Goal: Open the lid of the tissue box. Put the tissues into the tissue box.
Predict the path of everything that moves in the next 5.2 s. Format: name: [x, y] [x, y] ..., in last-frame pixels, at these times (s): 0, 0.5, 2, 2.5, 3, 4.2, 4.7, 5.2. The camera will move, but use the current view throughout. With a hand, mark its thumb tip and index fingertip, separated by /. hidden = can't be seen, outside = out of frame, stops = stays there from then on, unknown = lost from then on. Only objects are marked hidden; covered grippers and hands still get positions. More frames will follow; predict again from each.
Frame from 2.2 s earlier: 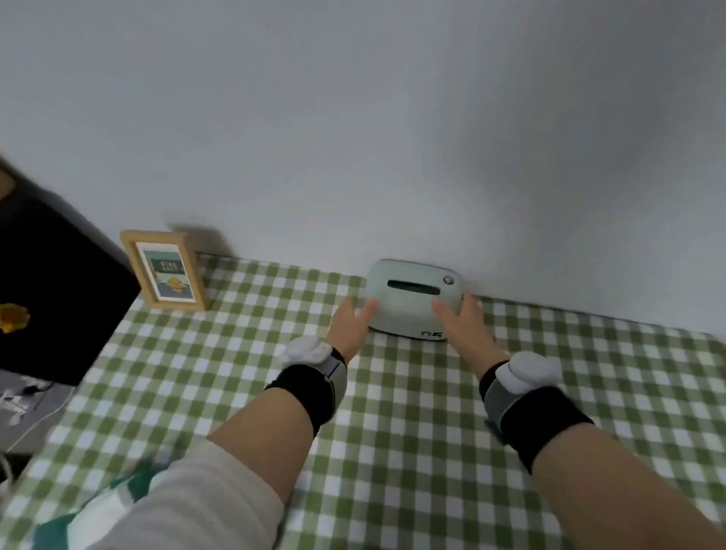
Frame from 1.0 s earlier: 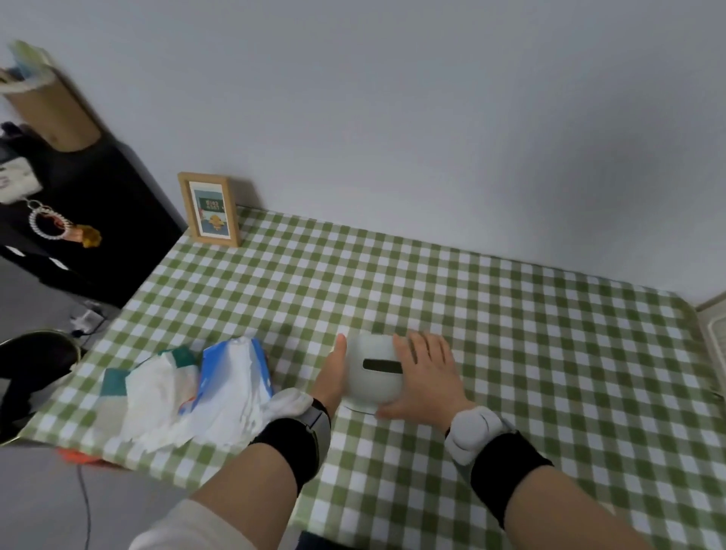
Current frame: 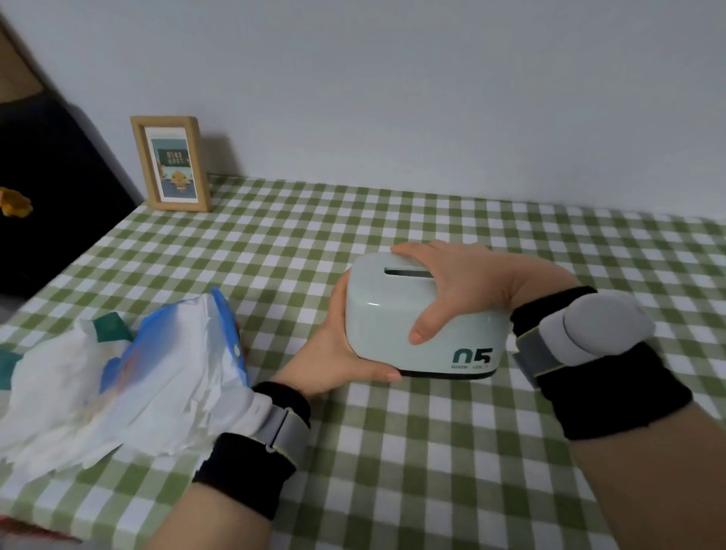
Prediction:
pale green tissue box lid: [424, 318] [392, 504] [610, 449] stops
black tissue box base: [431, 374] [422, 450] [406, 420] stops
blue tissue wrapper: [176, 369] [176, 369] [176, 369] [233, 339] [286, 296] [312, 293] stops
stack of white tissues: hidden hidden hidden hidden [316, 292] [429, 336] [414, 385] [405, 386]
left hand: [396, 376]/[368, 275] [375, 463]/[342, 320] [180, 328]/[139, 284] [167, 331]/[154, 351] [239, 308]/[248, 313] [238, 309]/[249, 313] [240, 307]/[246, 323] [240, 307]/[245, 329]
right hand: [408, 337]/[388, 249] [391, 431]/[375, 310] [288, 371]/[333, 350] [306, 310]/[305, 329] [309, 280]/[343, 288] [428, 366]/[410, 334] [400, 413]/[395, 371] [379, 394]/[378, 322]

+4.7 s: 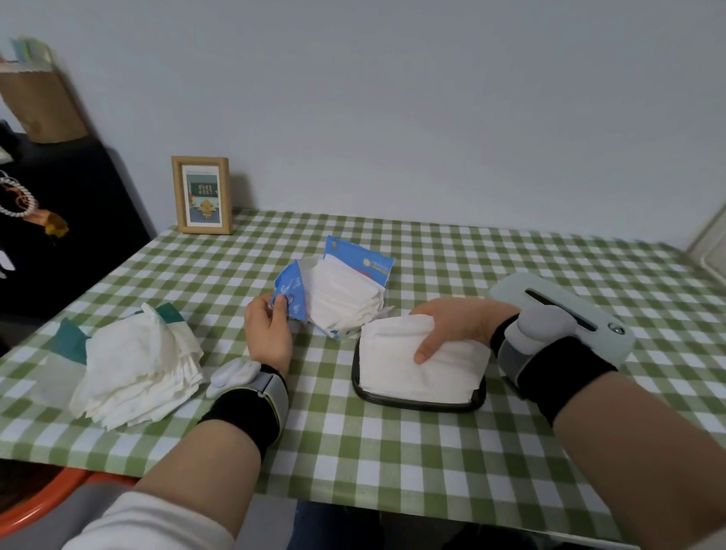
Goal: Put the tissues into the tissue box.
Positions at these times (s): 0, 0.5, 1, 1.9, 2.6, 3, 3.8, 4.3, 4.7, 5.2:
blue tissue wrapper: [335, 286] [334, 287] [333, 287] [332, 284] [324, 281] [314, 279] [300, 281] [270, 287] [270, 288] [290, 295]
stack of white tissues: hidden hidden hidden hidden [340, 292] [342, 295] [339, 294] [332, 293] [334, 288] [359, 249]
left hand: [278, 295]/[284, 307] [279, 295]/[282, 313] [280, 294]/[282, 313] [280, 294]/[281, 318] [277, 298]/[285, 312] [273, 299]/[284, 308] [272, 298]/[284, 307] [250, 300]/[265, 312] [254, 300]/[269, 311] [260, 295]/[264, 301]
right hand: [414, 362]/[405, 337] [398, 347]/[393, 295] [384, 371]/[377, 334] [396, 369]/[384, 327] [358, 282]/[358, 275] [324, 290]/[345, 286] [321, 295]/[330, 283] [327, 284]/[332, 268] [334, 277]/[341, 270] [364, 252]/[367, 246]

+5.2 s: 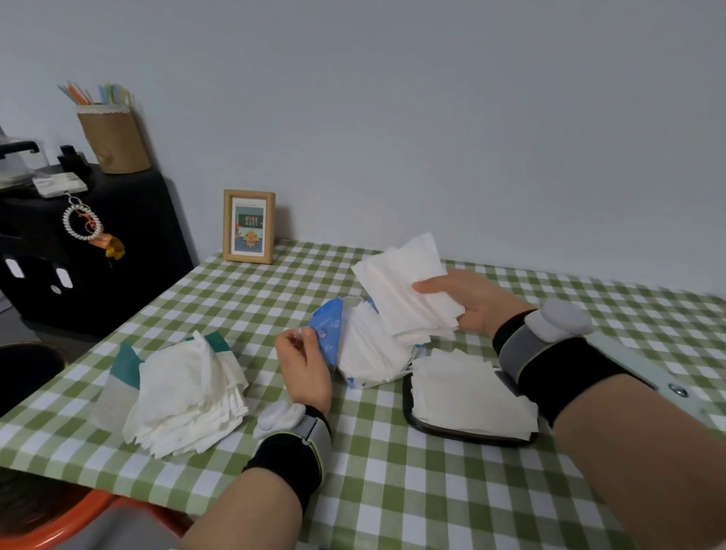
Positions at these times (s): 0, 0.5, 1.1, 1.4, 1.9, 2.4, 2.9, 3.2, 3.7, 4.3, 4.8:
blue tissue wrapper: [349, 337] [428, 359] [428, 359] [428, 359] [428, 359] [428, 359] [428, 359] [428, 359] [428, 359] [364, 330] [326, 331]
stack of white tissues: [406, 289] [451, 328] [463, 331] [468, 333] [454, 331] [468, 383] [468, 395] [464, 397] [466, 398] [457, 395] [457, 395]
stack of white tissues: hidden hidden hidden hidden hidden hidden hidden hidden hidden [374, 349] [354, 345]
left hand: [306, 328]/[307, 334] [437, 307]/[438, 305] [430, 318]/[443, 317] [402, 300]/[463, 305] [451, 321]/[447, 312] [441, 367]/[417, 338] [456, 419]/[455, 363] [439, 416]/[452, 361] [438, 415]/[452, 366] [342, 344]/[333, 334] [292, 334]/[297, 332]
right hand: [411, 292]/[412, 286] [448, 293]/[448, 301] [483, 278]/[494, 285] [464, 286]/[475, 279] [467, 330]/[469, 318] [473, 370]/[465, 352] [480, 413]/[458, 362] [490, 424]/[460, 367] [513, 426]/[465, 368] [395, 323]/[408, 331] [342, 342]/[361, 336]

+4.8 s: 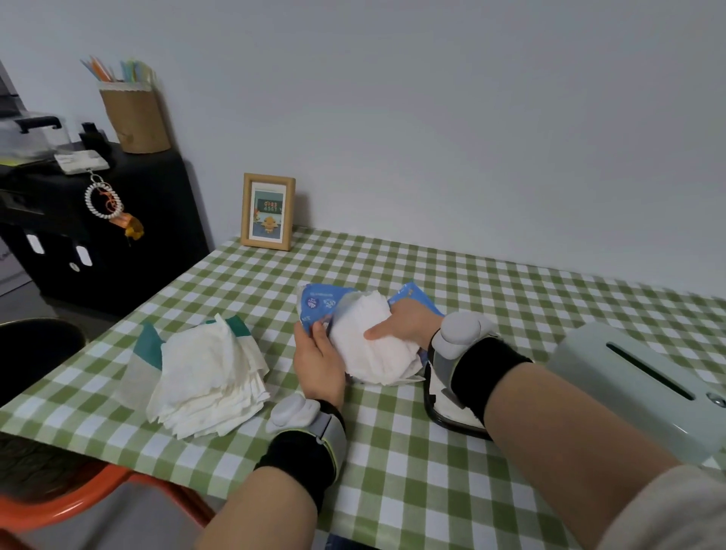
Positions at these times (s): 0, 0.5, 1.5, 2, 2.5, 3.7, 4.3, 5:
blue tissue wrapper: [357, 321] [338, 322] [428, 349] stops
stack of white tissues: [374, 337] [374, 321] [498, 234] [501, 261] [499, 271] [494, 294] [487, 305] [511, 323]
left hand: [313, 323]/[318, 321] [303, 326]/[306, 323] [402, 263]/[429, 301] [429, 292]/[435, 284] [454, 282]/[481, 275] [458, 239]/[502, 266] [478, 274]/[486, 285] [471, 313]/[431, 281]
right hand: [362, 333]/[380, 328] [366, 322]/[373, 312] [491, 227]/[468, 227] [509, 250]/[487, 246] [504, 261]/[478, 261] [490, 256]/[482, 254] [509, 246]/[491, 230] [530, 330]/[519, 293]

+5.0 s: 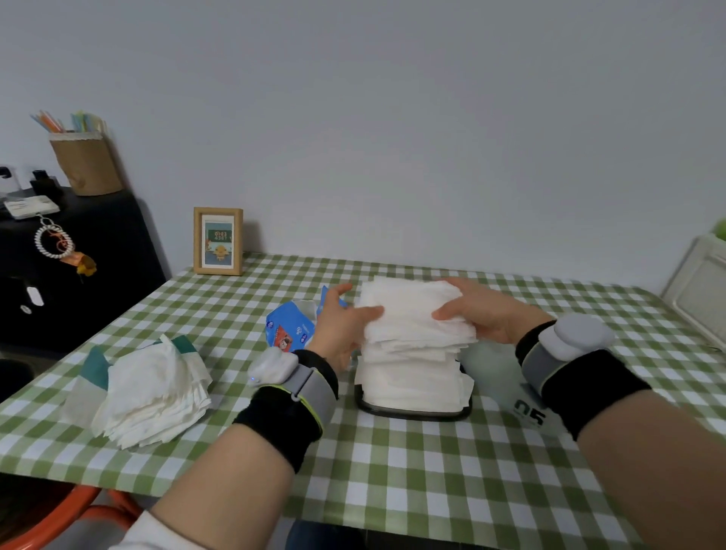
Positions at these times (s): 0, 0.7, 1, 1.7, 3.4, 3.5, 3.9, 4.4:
blue tissue wrapper: [299, 323] [299, 323] [299, 323] [299, 323] [283, 325] [284, 325] [282, 328] [304, 329]
stack of white tissues: [415, 315] [414, 379] [412, 381] [410, 385] [444, 353] stops
thin bunch of white tissues: hidden hidden hidden hidden hidden hidden [311, 318] [412, 271]
left hand: [381, 310]/[352, 287] [401, 386]/[399, 344] [392, 400]/[396, 350] [375, 399]/[406, 347] [274, 350]/[267, 334] [272, 352]/[267, 335] [269, 358]/[257, 336] [269, 353]/[263, 341]
right hand: [432, 320]/[424, 291] [414, 375]/[407, 353] [426, 404]/[410, 347] [439, 409]/[410, 349] unknown

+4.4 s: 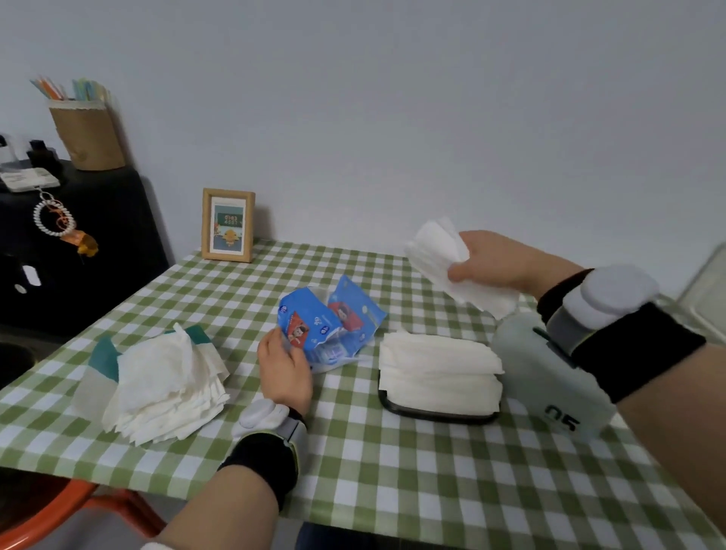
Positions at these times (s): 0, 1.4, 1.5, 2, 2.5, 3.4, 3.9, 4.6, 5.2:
green tissue pack: [159, 383] [159, 383] [159, 383] [171, 385] [216, 366] [407, 310] [430, 308] [311, 314] [317, 335]
thin bunch of white tissues: [456, 268] [433, 367] [440, 358] [440, 358] [440, 358] [440, 358] [440, 358] [440, 358] hidden
stack of white tissues: hidden hidden hidden hidden [222, 364] [445, 322] [472, 323] [459, 268] [443, 306]
left hand: [289, 347]/[281, 333] [289, 328]/[280, 309] [283, 318]/[273, 296] [137, 339]/[62, 341] [211, 355]/[199, 356] [414, 287]/[438, 286] [460, 305]/[465, 300] [290, 295]/[319, 284] [294, 321]/[321, 312]
right hand: [447, 276]/[441, 265] [396, 361]/[390, 320] [369, 352]/[362, 316] [189, 364]/[228, 348] [223, 353]/[246, 343] [430, 312]/[431, 288] [465, 308]/[462, 303] [462, 262]/[454, 252] [446, 299]/[435, 301]

